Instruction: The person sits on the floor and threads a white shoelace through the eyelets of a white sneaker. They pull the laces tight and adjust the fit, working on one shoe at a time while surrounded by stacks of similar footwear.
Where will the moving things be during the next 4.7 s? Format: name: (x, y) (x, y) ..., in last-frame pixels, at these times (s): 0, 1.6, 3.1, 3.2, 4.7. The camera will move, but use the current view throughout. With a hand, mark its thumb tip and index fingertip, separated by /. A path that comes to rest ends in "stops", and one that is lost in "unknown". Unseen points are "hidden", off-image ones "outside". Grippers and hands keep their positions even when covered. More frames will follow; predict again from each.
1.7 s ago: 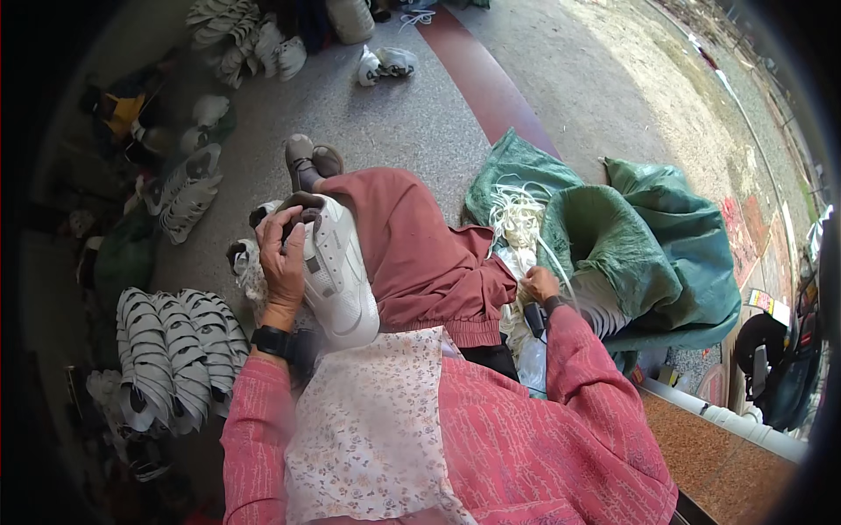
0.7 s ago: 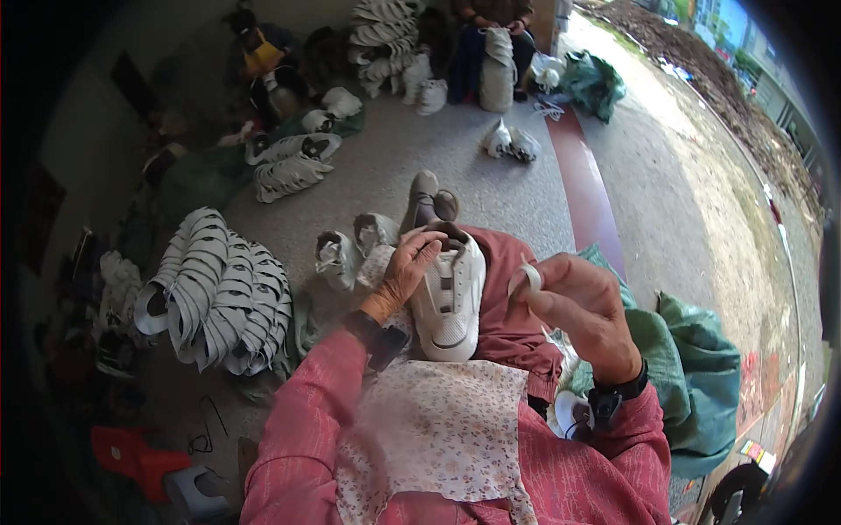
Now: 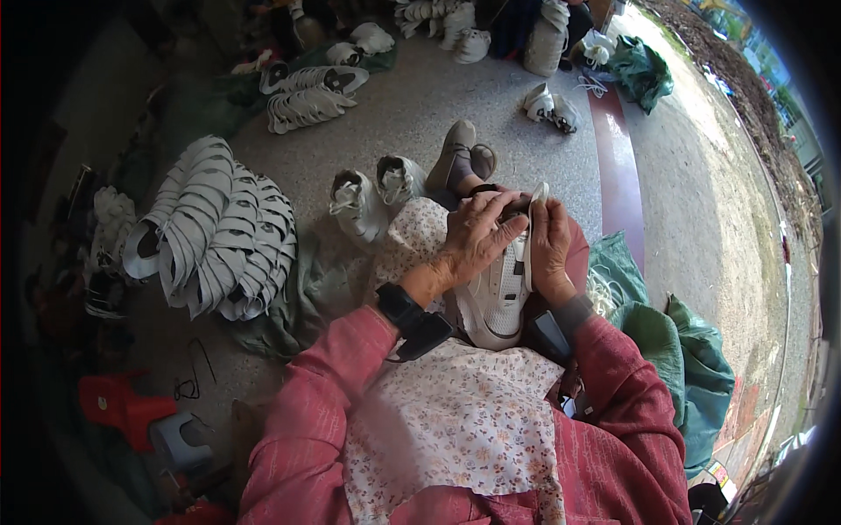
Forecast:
white sneaker: (498, 278) (499, 259) stops
white shoelace: (534, 230) (531, 326) (507, 367) (501, 365) (483, 277)
left hand: (523, 223)/(513, 194) (498, 377)/(530, 302) (256, 220)/(272, 215) (253, 210)/(272, 206) (480, 304)/(490, 288)
right hand: (536, 203)/(531, 203) (519, 350)/(512, 346) (699, 423)/(700, 416) (694, 400)/(695, 394) (516, 306)/(515, 298)

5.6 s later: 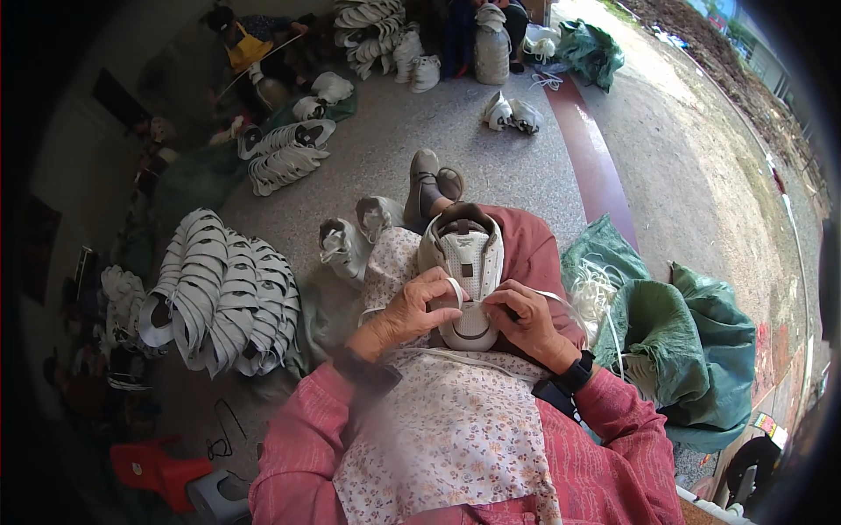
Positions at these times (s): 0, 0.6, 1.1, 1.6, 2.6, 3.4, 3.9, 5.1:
white shoelace: (457, 291) (456, 289) (447, 270) (462, 303) (500, 303) (538, 310) (485, 300) (475, 302)
left hand: (458, 316)/(465, 299) (455, 310)/(458, 294) (414, 263)/(429, 258) (460, 307)/(456, 301) (461, 322)/(442, 316) (435, 318)/(428, 318) (273, 350)/(276, 360) (266, 270)/(287, 260)
right hand: (489, 310)/(490, 303) (486, 306)/(486, 296) (486, 309)/(476, 296) (479, 303)/(474, 296) (580, 313)/(568, 317) (759, 350)/(760, 339) (720, 329)/(716, 318) (639, 273)/(635, 266)

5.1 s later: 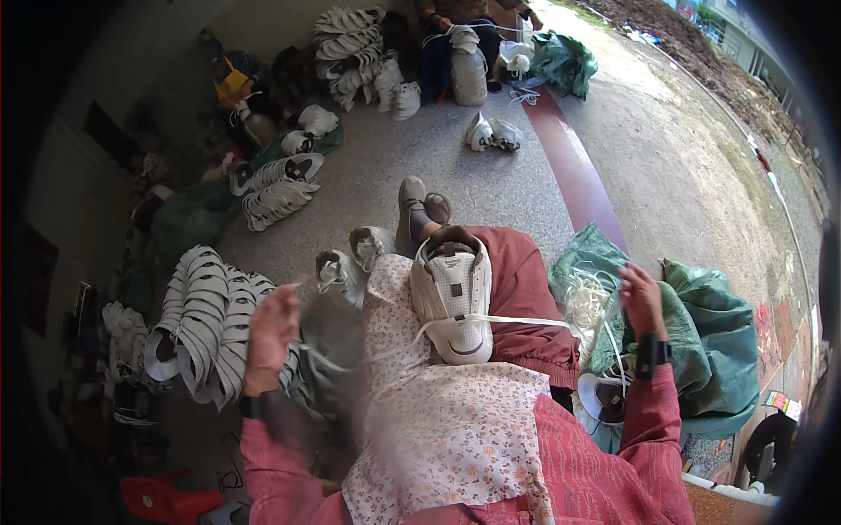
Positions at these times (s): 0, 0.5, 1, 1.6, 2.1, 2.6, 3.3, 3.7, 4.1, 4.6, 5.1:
white shoelace: (476, 318) (482, 320) (482, 316) (480, 316) (469, 316) (440, 329) (490, 318) (458, 322) (452, 323) (460, 318) (478, 344)
left hand: (277, 297)/(296, 287) (471, 317)/(475, 301) (473, 326)/(478, 310) (479, 310)/(479, 302) (418, 264)/(420, 259) (247, 301)/(247, 287) (430, 319)/(435, 312) (439, 334)/(452, 305) (440, 335)/(449, 319) (444, 319)/(440, 317) (454, 318)/(445, 316)
right hand: (638, 276)/(634, 269) (497, 321)/(498, 322) (494, 316)/(492, 297) (493, 322)/(499, 299) (489, 314)/(501, 300) (483, 319)/(470, 308) (637, 271)/(640, 261) (466, 313)/(447, 318) (461, 306)/(458, 314) (470, 313)/(469, 311) (472, 324)/(467, 318)

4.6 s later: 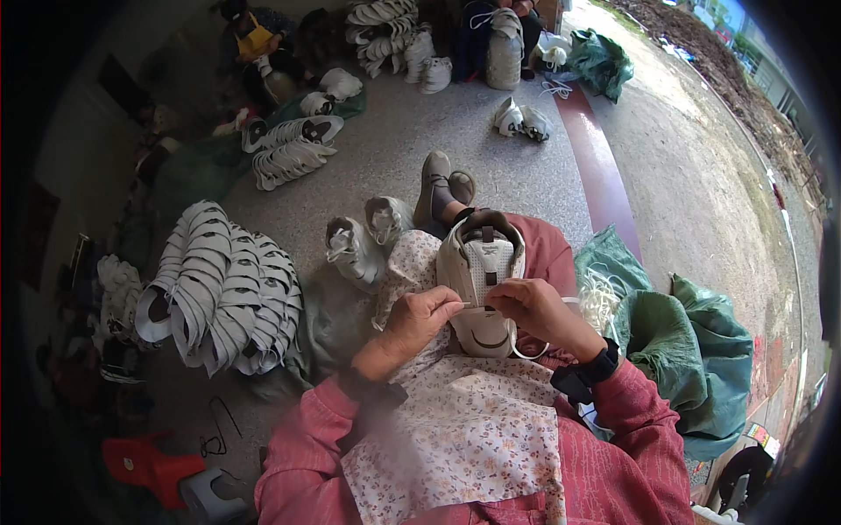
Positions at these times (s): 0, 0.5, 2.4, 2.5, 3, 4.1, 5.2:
white shoelace: (478, 308) (493, 336) (517, 326) (517, 331) (517, 309) (502, 304) (503, 298)
left hand: (460, 308)/(455, 305) (469, 307)/(460, 304) (468, 312)/(462, 305) (471, 312)/(466, 303) (494, 321)/(485, 300) (433, 228)/(451, 233) (483, 259)/(485, 261)
right hand: (491, 305)/(490, 302) (491, 316)/(485, 309) (486, 303)/(483, 305) (483, 296)/(481, 296) (582, 247)/(574, 234) (681, 243)/(673, 227) (496, 260)/(489, 245)

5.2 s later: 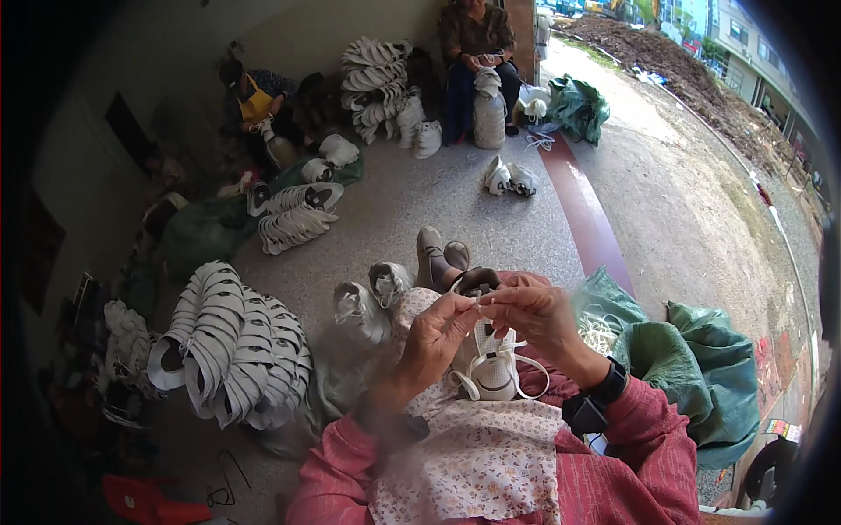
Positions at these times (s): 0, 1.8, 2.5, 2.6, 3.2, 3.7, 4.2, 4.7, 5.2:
white shoelace: (497, 344) (507, 326) (506, 324) (507, 321) (523, 317) (521, 320) (518, 320) (490, 336) (492, 349)
left hand: (477, 313)/(480, 315) (478, 360)/(478, 353) (487, 365)/(484, 351) (477, 364)/(481, 350) (473, 365)/(473, 359) (464, 360)/(461, 356) (464, 356)/(470, 352) (470, 356)/(475, 355) (474, 358)/(475, 354)
right hand: (488, 313)/(482, 301) (544, 258)/(531, 256) (479, 274)/(487, 277) (493, 272)/(495, 276) (502, 355)/(500, 347) (499, 355)/(498, 347) (511, 349)/(510, 342) (493, 344)/(498, 327) (496, 345)/(501, 333)

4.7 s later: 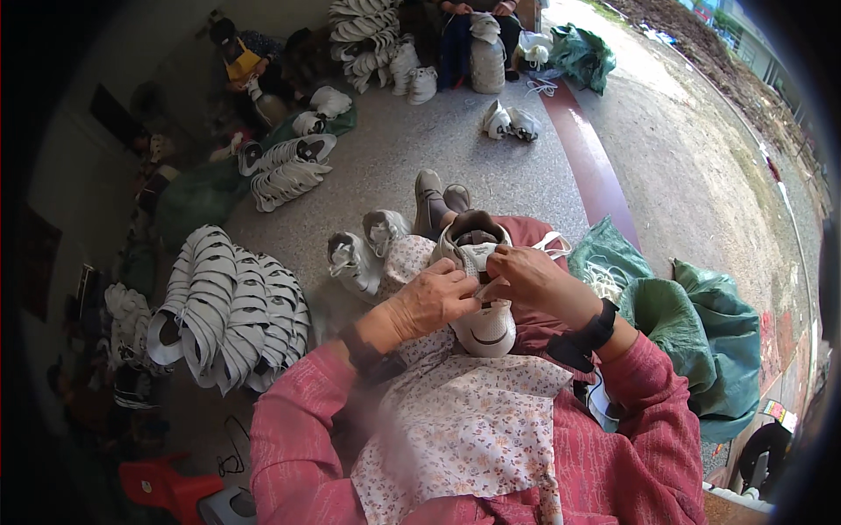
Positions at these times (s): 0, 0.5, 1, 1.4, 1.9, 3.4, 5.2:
white shoelace: (489, 285) (491, 300) (489, 298) (498, 272) (527, 266) (527, 269) hidden
left hand: (467, 307)/(473, 306) (471, 310)/(471, 306) (458, 302)/(464, 271) (461, 305)/(488, 261) (472, 302)/(490, 287) (500, 291)/(489, 286) (466, 298)/(474, 251)
right hand: (492, 293)/(497, 275) (495, 294)/(501, 282) (491, 290)/(496, 282) (500, 244)/(500, 248) (514, 309)/(501, 298) (514, 317)/(517, 311) unknown

